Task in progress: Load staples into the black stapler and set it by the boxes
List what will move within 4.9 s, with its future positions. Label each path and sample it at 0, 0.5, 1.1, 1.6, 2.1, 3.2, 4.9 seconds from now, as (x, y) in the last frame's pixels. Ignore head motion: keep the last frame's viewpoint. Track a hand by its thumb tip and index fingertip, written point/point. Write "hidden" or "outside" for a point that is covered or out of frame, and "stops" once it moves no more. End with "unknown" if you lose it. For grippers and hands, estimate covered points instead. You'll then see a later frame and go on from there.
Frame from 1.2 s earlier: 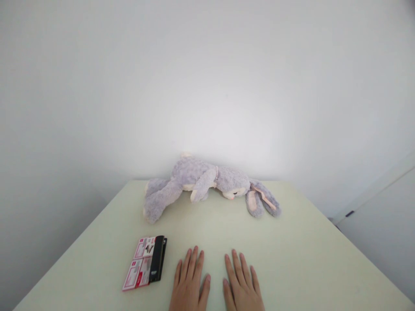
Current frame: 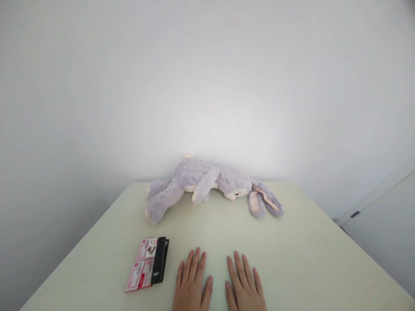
black stapler: (160, 260) (160, 260) (160, 260) (160, 260) (160, 260) (194, 254) (220, 245)
staple box with red logo: (147, 274) (147, 274) (147, 274) (147, 274) (147, 274) (147, 274) (203, 289)
left hand: (206, 277)/(207, 255) (206, 278)/(207, 255) (206, 277)/(207, 255) (206, 277)/(207, 255) (206, 278)/(207, 255) (195, 294)/(200, 277) (197, 298)/(202, 280)
right hand: (229, 282)/(228, 259) (229, 281)/(228, 259) (229, 282)/(229, 259) (229, 281)/(228, 259) (229, 281)/(228, 260) (195, 259)/(184, 246) (215, 282)/(213, 296)

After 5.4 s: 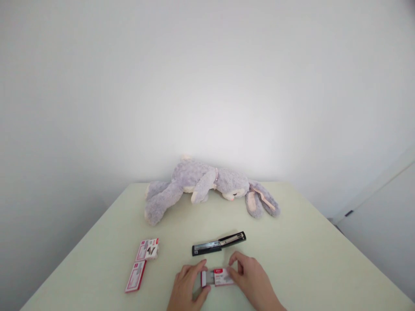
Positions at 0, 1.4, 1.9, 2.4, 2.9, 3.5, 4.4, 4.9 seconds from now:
black stapler: (219, 244) (219, 244) (223, 252) (224, 255) (226, 256) (214, 258) (220, 268) (218, 270)
staple box with red logo: (220, 277) (219, 278) (217, 278) (217, 278) (217, 278) (217, 278) (206, 279) (208, 277)
left hand: (205, 285)/(207, 262) (202, 273)/(204, 264) (206, 264)/(205, 253) (207, 266)/(206, 256) (207, 268)/(208, 256) (208, 268)/(208, 257) (198, 298)/(210, 257) (158, 272)/(152, 260)
right hand: (231, 270)/(230, 269) (225, 285)/(218, 271) (214, 257)/(210, 258) (215, 260)/(214, 252) (238, 265)/(238, 269) (218, 263)/(218, 259) (220, 266)/(229, 280) (220, 272)/(222, 282)

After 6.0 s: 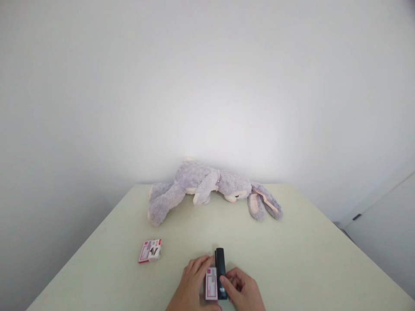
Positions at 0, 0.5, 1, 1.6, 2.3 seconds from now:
pink-bordered staple box: (144, 251) (143, 258) (202, 286) (280, 263) (280, 263)
small white box with black picture: (155, 250) (155, 250) (155, 250) (180, 253) (211, 257)
left hand: (213, 302)/(213, 261) (141, 268)/(142, 248) (197, 306)/(205, 270) unknown
right hand: (222, 276)/(224, 285) (221, 275)/(225, 283) (222, 276)/(224, 283) (221, 302)/(230, 263) (221, 303)/(221, 267)

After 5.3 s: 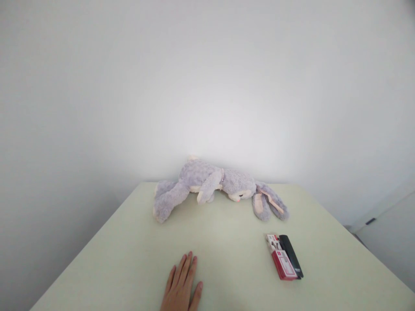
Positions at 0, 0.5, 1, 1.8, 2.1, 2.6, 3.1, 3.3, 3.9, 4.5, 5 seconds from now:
black stapler: (292, 257) (292, 257) (292, 257) (292, 257) (292, 257) (292, 257) (292, 257) (292, 257) (267, 260) (237, 269) (245, 274)
pink-bordered staple box: (285, 263) (285, 263) (285, 263) (285, 263) (285, 263) (285, 263) (285, 263) (285, 263) (257, 266) (207, 277) (192, 249)
small white box with black picture: (274, 243) (274, 243) (274, 243) (274, 243) (274, 243) (274, 243) (274, 243) (274, 243) (257, 246) (215, 245) (215, 245)
left hand: (197, 283)/(197, 259) (197, 282)/(198, 260) (198, 284)/(200, 261) (198, 283)/(200, 260) (198, 284)/(200, 261) (197, 283)/(199, 260) (198, 279)/(200, 260) (224, 276)/(226, 270) (266, 282)/(257, 260) (207, 281)/(210, 268) (186, 265)/(189, 251)

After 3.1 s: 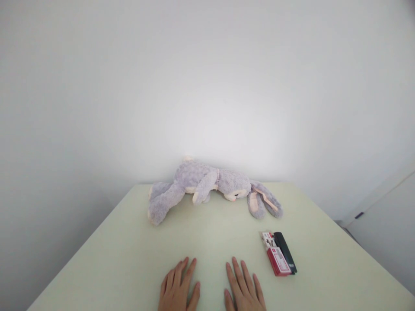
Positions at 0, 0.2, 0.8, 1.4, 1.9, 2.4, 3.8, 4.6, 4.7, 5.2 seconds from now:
black stapler: (285, 252) (285, 252) (262, 258) (233, 268) (241, 272) (240, 275) (226, 268) stops
staple box with red logo: hidden hidden hidden hidden (202, 282) (204, 281) (211, 299) (213, 293) (200, 290) (200, 290)
pink-bordered staple box: hidden hidden hidden hidden (178, 265) (169, 270) stops
pink-bordered staple box: (279, 260) (279, 260) (252, 264) (204, 277) (188, 250) (189, 242) stops
small white box with black picture: (268, 239) (268, 239) (251, 244) (206, 243) stops
left hand: (195, 280)/(196, 261) (221, 275)/(222, 269) (262, 279)/(253, 258) (204, 281)/(206, 268) (182, 266)/(185, 253) (203, 280)/(206, 264) outside/(205, 290) (198, 308)/(201, 284) (200, 309)/(202, 283) (203, 306)/(204, 281)
right hand: (231, 287)/(226, 265) (250, 275)/(248, 258) (264, 257)/(259, 258) (232, 268)/(233, 263) (240, 275)/(240, 265) (244, 280)/(237, 266) unknown

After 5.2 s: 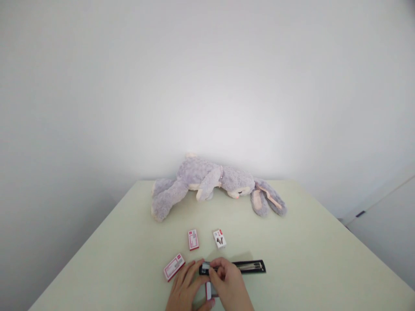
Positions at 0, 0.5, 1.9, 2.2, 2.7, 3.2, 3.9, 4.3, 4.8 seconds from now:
black stapler: (233, 268) (233, 268) (233, 268) (233, 268) (217, 263) (227, 262) (241, 270) (230, 251) (219, 272)
staple box with red logo: (213, 291) (213, 291) (226, 286) (224, 288) (223, 286) (185, 286) (202, 265) (214, 268) (209, 283)
pink-bordered staple box: (193, 239) (193, 239) (193, 239) (193, 239) (193, 239) (193, 239) (194, 236) (203, 244) (199, 250)
small white box with black picture: (220, 238) (220, 238) (220, 238) (220, 238) (220, 238) (220, 238) (220, 238) (220, 244) (212, 255)
left hand: (209, 302)/(210, 278) (210, 301)/(209, 279) (210, 292)/(209, 283) (215, 290)/(215, 274) (221, 300)/(214, 273) (184, 291)/(180, 278) (202, 261)/(199, 241) (214, 264)/(208, 247) (206, 270)/(207, 253)
right hand: (210, 267)/(209, 269) (213, 271)/(212, 271) (240, 289)/(240, 298) (244, 286)/(246, 282) (218, 271)/(221, 264) (229, 268)/(226, 264) (240, 267)/(244, 268) (226, 244)/(231, 247) (220, 272)/(215, 272)

